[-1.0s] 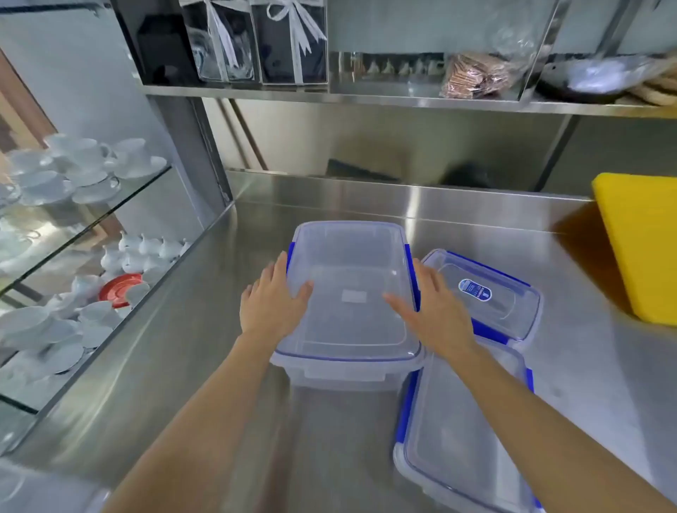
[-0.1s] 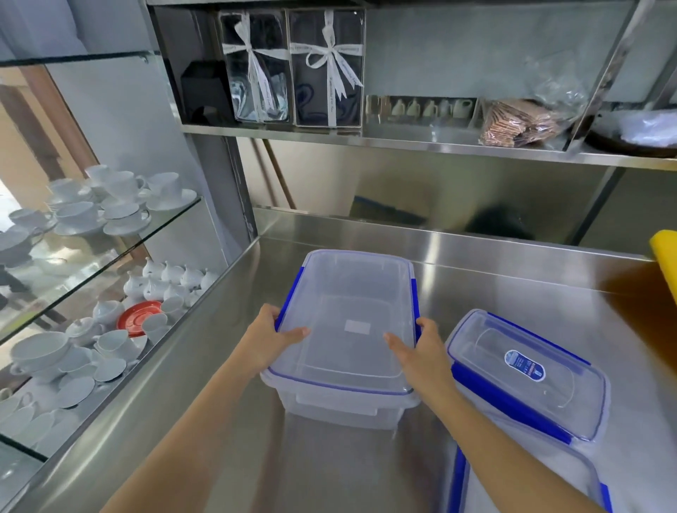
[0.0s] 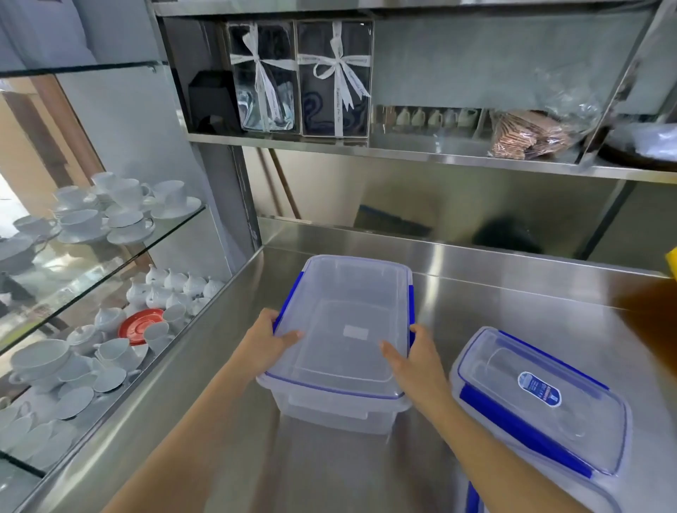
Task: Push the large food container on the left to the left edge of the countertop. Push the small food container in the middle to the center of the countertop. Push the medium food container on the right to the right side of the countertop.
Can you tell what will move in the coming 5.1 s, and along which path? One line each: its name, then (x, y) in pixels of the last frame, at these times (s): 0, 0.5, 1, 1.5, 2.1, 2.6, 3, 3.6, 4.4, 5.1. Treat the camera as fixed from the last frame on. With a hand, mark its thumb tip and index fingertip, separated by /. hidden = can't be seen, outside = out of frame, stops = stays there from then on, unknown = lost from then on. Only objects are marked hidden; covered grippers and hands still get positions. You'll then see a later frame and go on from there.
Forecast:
large clear food container with blue clips: (343, 336) (325, 290) (325, 284) (313, 281) stops
small clear food container with blue label: (540, 397) (540, 397) (540, 397) (534, 403) (508, 374) (492, 364) (457, 317) (436, 286) stops
medium clear food container with blue clips: (550, 495) (550, 495) (550, 495) (550, 495) (550, 495) (550, 495) (550, 495) (550, 495) (550, 495) (509, 509)
left hand: (304, 329)/(287, 322) (298, 287)/(273, 268) (296, 281)/(273, 268) (471, 361)/(434, 345) (488, 356)/(470, 350) (494, 423)/(449, 326) (450, 357)/(436, 305) (429, 324)/(410, 285) (497, 432)/(465, 386) outside/(478, 455)
right hand: (377, 338)/(402, 324) (347, 291)/(367, 282) (352, 282)/(370, 281) (473, 323)/(483, 320) (530, 352)/(553, 357) (533, 430)/(518, 343) (481, 363)/(487, 314) (461, 320)/(459, 302) (495, 404)/(501, 376) (547, 451)/(579, 457)

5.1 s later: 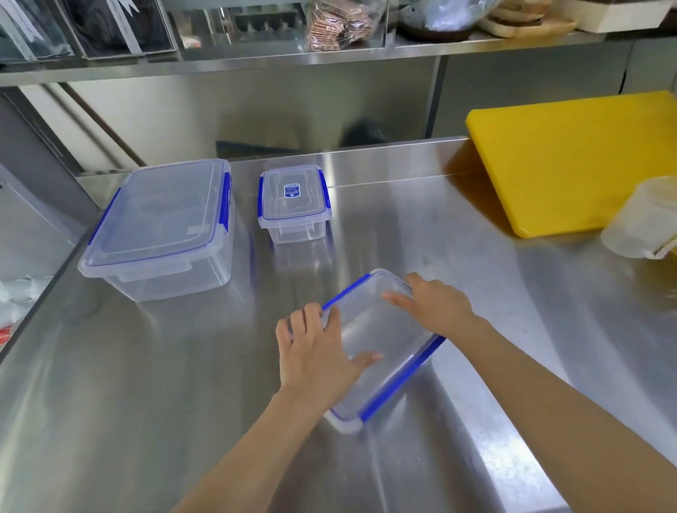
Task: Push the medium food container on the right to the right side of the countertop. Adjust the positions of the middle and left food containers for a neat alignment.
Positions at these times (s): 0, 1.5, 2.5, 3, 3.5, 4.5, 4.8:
small clear food container with blue label: (293, 199) (293, 199) (293, 199) (293, 199) (293, 199) (312, 190) (313, 185)
medium clear food container with blue clips: (372, 344) (386, 264) (374, 204) (408, 200) (418, 189) (441, 192) (441, 192)
left hand: (380, 348)/(335, 314) (371, 296)/(355, 249) (369, 207)/(348, 192) (401, 198)/(388, 186) (401, 185)/(382, 174) (300, 195)/(287, 199) (297, 187)/(268, 181)
right hand: (384, 291)/(412, 288) (409, 299)/(406, 239) (387, 215)/(396, 181) (425, 206)/(434, 179) (431, 191)/(446, 161) (324, 202)/(332, 188) (326, 188)/(338, 175)

